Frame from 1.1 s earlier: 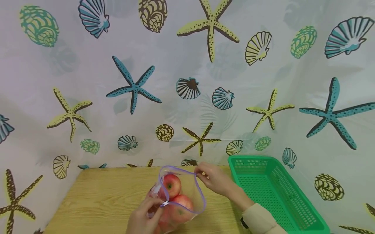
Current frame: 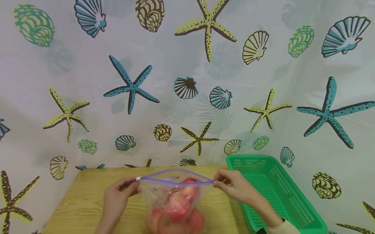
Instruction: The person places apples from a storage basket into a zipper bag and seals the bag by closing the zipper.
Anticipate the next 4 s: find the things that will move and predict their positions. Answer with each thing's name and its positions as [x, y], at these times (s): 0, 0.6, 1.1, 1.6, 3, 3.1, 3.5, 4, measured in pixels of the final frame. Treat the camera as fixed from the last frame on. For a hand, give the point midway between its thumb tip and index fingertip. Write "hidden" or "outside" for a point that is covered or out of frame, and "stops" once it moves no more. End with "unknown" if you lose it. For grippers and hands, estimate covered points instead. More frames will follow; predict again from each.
left hand: [144, 177] [149, 175] [148, 175] [148, 176] [149, 176] [149, 176] [149, 176] [153, 176]
right hand: [212, 180] [218, 180] [210, 173] [186, 171] [148, 176] [148, 177] [150, 176] [157, 176]

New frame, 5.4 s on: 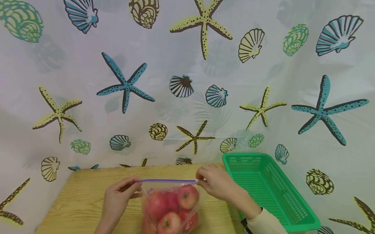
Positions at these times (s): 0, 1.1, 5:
zipper bag of red apples: [170, 208] [167, 201] [173, 217]
left hand: [144, 176] [138, 167] [177, 220]
right hand: [198, 179] [205, 167] unknown

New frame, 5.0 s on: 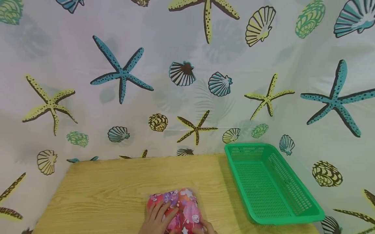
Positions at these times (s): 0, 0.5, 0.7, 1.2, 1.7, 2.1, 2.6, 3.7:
zipper bag of red apples: [175, 211] [172, 208] [167, 207] [149, 201] [129, 195] [117, 191] [108, 187] [108, 187]
left hand: [179, 213] [175, 210] [170, 207] [152, 196] [135, 186] [123, 180] [113, 176] [114, 173]

